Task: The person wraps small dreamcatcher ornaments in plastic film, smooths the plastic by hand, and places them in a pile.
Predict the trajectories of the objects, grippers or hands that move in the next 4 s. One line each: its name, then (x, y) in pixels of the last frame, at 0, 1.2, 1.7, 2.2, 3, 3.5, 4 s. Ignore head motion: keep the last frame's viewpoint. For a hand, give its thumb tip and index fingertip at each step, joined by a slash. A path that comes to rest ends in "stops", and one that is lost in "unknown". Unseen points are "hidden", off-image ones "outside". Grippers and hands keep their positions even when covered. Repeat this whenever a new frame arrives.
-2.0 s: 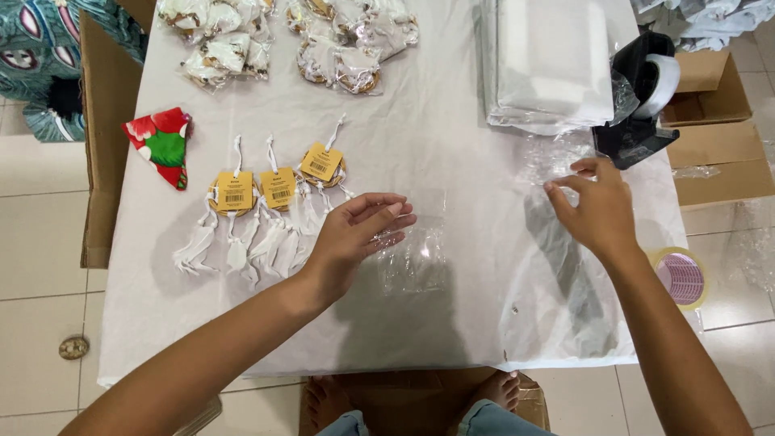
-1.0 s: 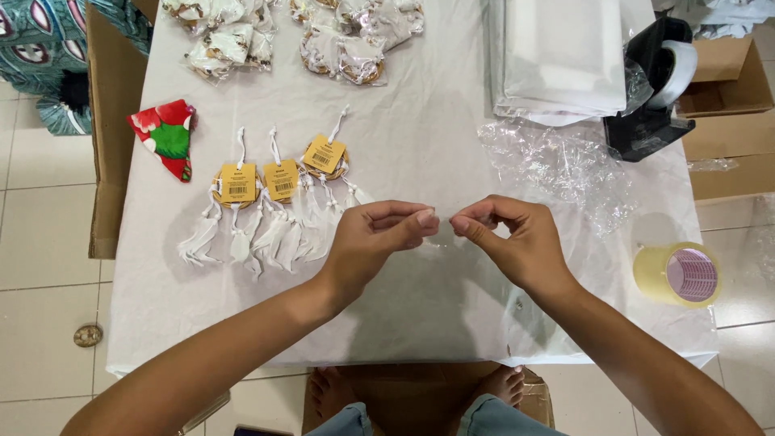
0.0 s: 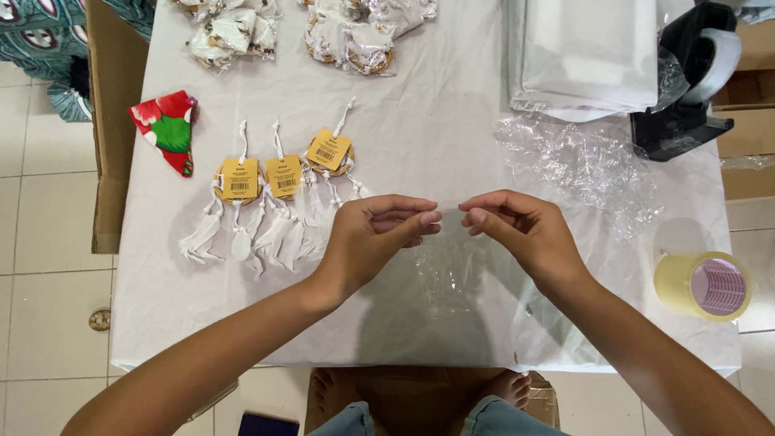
small clear plastic bag: (448, 262) (457, 270) (438, 283) (438, 283) (432, 273) (433, 268) (427, 257)
left hand: (436, 219)/(434, 208) (418, 234)/(429, 232) (412, 234)/(426, 236) (409, 240)/(420, 247) (410, 248)/(415, 256) (418, 251)/(410, 262) (439, 291)/(441, 194)
right hand: (472, 215)/(464, 206) (478, 225)/(463, 224) (479, 234)/(459, 237) (466, 250)/(455, 253) (462, 266)/(443, 260) (463, 274)/(430, 259) (448, 268)/(421, 217)

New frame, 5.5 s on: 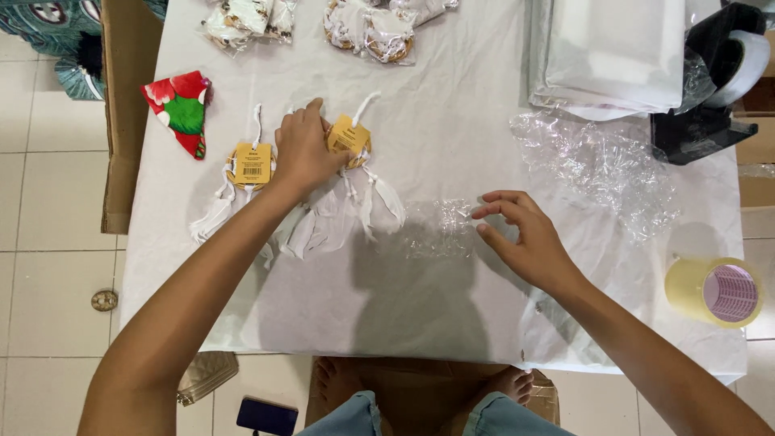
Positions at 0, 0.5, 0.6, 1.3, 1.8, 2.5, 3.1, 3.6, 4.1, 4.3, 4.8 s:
white dreamcatcher with yellow tag: (349, 145) (396, 177) (403, 180) (395, 225) (390, 250) (407, 240) (409, 248) (410, 248) (412, 255) (410, 264) (411, 266)
left hand: (348, 158)/(319, 104) (399, 194)/(393, 165) (409, 199)/(404, 170) (339, 154)/(420, 208) (402, 179)/(419, 178) (401, 179)/(443, 218) (411, 175)/(399, 174) (419, 172)/(404, 173) (420, 178)/(411, 180) (434, 186)/(421, 185) (436, 183)/(445, 197)
right hand: (478, 229)/(475, 217) (446, 176)/(435, 139) (437, 177)/(429, 139) (425, 245)/(411, 242) (420, 261)/(406, 257) (421, 234)/(426, 213) (422, 241)/(408, 205) (421, 243)/(432, 164) (425, 230)/(429, 247) (426, 247)/(438, 258) (423, 249)/(423, 237)

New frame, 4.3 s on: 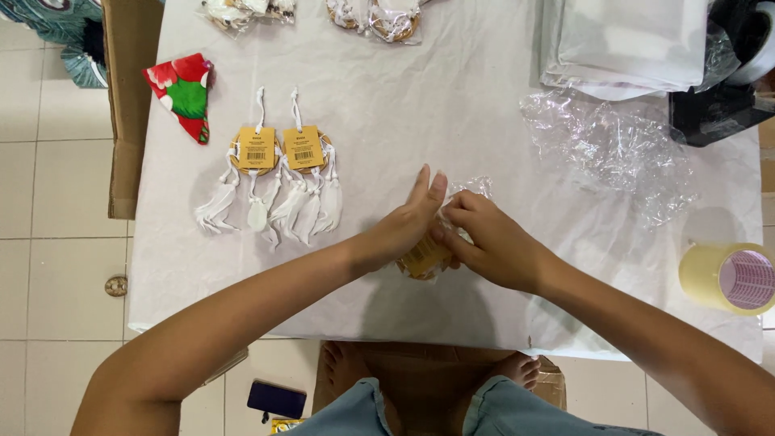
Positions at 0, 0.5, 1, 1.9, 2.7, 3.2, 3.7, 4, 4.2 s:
white dreamcatcher with yellow tag: (424, 251) (424, 253) (421, 249) (425, 249) (427, 255) (432, 252) (527, 190) (544, 193) (552, 188)
left hand: (449, 170)/(433, 170) (452, 166)/(459, 182) (432, 162)/(465, 241) (437, 163)/(468, 236) (426, 166)/(468, 222) (462, 154)/(451, 163) (438, 157)/(443, 153) (441, 229)/(477, 225) (444, 231)/(457, 223)
right hand: (438, 234)/(450, 245) (435, 236)/(436, 223) (456, 227)/(451, 194) (447, 211)/(453, 203) (434, 230)/(425, 213) (438, 236)/(432, 222) (553, 170)/(549, 162) (571, 175)/(571, 168) (580, 172)/(581, 163)

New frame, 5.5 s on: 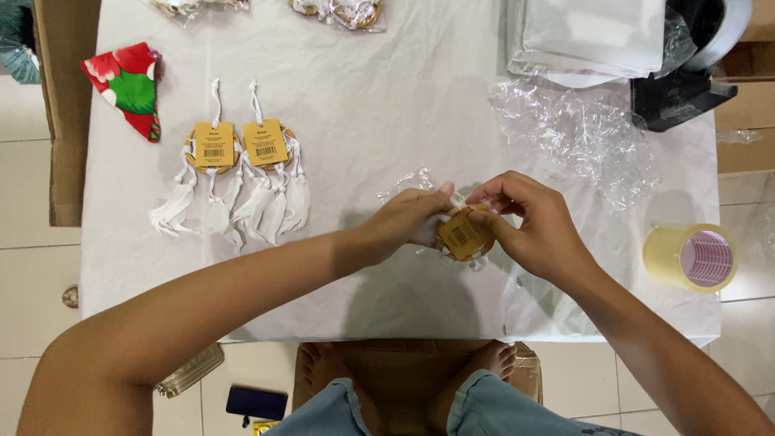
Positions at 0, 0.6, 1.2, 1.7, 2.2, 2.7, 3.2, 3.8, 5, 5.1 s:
small clear plastic bag: (409, 208) (418, 206) (434, 223) (444, 225) (444, 212) (438, 206) (433, 216) (409, 195) (405, 209) (407, 205)
white dreamcatcher with yellow tag: (463, 234) (462, 229) (524, 244) (494, 236) (474, 212) (463, 197) (457, 205) (458, 199) (457, 223) (458, 224)
left hand: (464, 195)/(464, 223) (463, 168)/(475, 215) (410, 263)/(463, 214) (432, 266)/(455, 198) (453, 257)/(446, 187) (460, 243)/(442, 173) (457, 250)/(448, 174) (399, 222)/(360, 219) (442, 213)/(438, 228) (443, 217)/(434, 225)
right hand: (472, 213)/(472, 198) (471, 203)/(458, 192) (535, 221)/(527, 212) (498, 220)/(499, 206) (483, 200)/(484, 187) (474, 184)/(477, 175) (467, 191)/(481, 181) (475, 187)/(487, 188) (467, 212)/(481, 205) (470, 211)/(484, 205)

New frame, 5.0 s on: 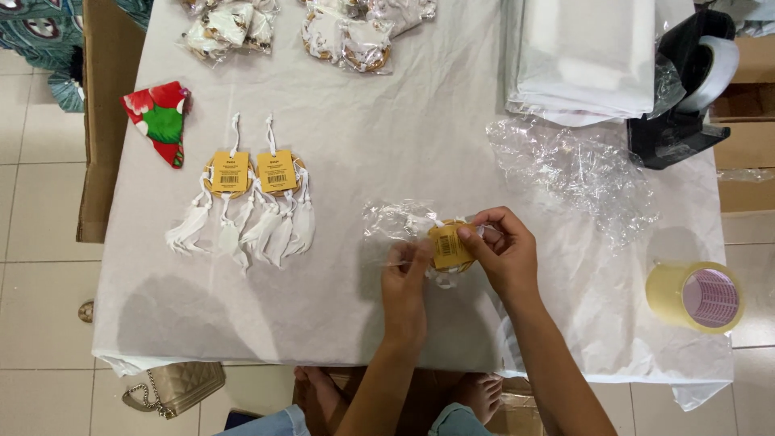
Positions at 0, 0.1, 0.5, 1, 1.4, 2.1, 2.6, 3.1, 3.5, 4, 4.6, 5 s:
small clear plastic bag: (397, 230) (400, 227) (406, 224) (412, 227) (412, 226) (416, 227) (408, 227) (409, 227) (412, 229) (409, 231) (414, 236) (456, 228)
white dreamcatcher with yellow tag: (448, 246) (449, 247) (447, 246) (448, 237) (447, 234) (430, 236) (427, 233) (422, 232) (416, 230) (406, 232) (413, 239) (457, 232)
left hand: (432, 235)/(428, 250) (433, 239)/(426, 247) (440, 245)/(427, 233) (442, 246)/(427, 232) (445, 244)/(433, 232) (445, 245)/(434, 239) (443, 240)/(434, 235) (444, 236)/(432, 234) (442, 236)/(434, 228) (433, 232)/(432, 228) (441, 235)/(442, 230) (407, 253)/(381, 220)
right hand: (459, 236)/(473, 230) (462, 235)/(476, 230) (460, 234)/(472, 232) (468, 228)/(476, 225) (461, 237)/(473, 229) (455, 233)/(466, 225) (457, 227)/(465, 218) (448, 231)/(453, 225) (452, 231)/(443, 213) (449, 228)/(435, 203) (442, 239)/(446, 221) (476, 227)/(473, 218)

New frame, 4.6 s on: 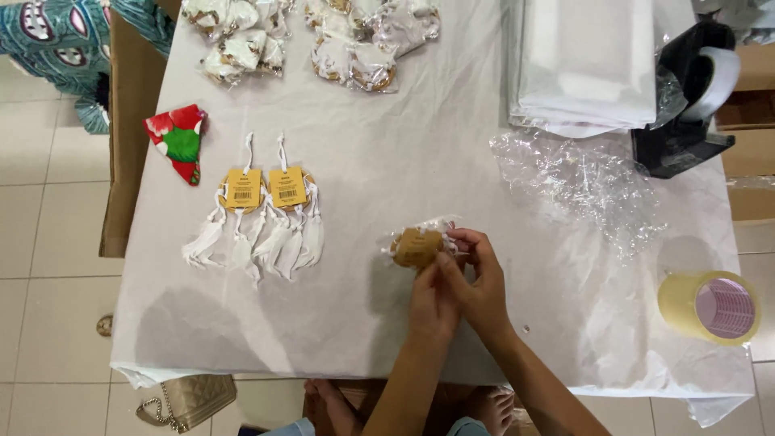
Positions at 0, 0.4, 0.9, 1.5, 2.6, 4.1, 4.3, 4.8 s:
small clear plastic bag: (419, 245) (460, 236) (447, 245) (445, 211) (447, 220) (443, 224) stops
white dreamcatcher with yellow tag: (418, 247) (461, 239) (447, 247) (443, 216) (443, 226) stops
left hand: (446, 244)/(447, 239) (412, 261)/(386, 230) (444, 258)/(442, 246) (436, 201)/(443, 186) (444, 205)/(448, 183) (448, 208)/(454, 184) (444, 204)/(450, 177) (433, 204)/(438, 178)
right hand: (446, 246)/(450, 229) (479, 234)/(476, 225) (480, 244)/(480, 239) (478, 193)/(472, 185) (449, 210)/(445, 193) (442, 197)/(443, 196) (433, 209)/(435, 204) (447, 191)/(441, 184)

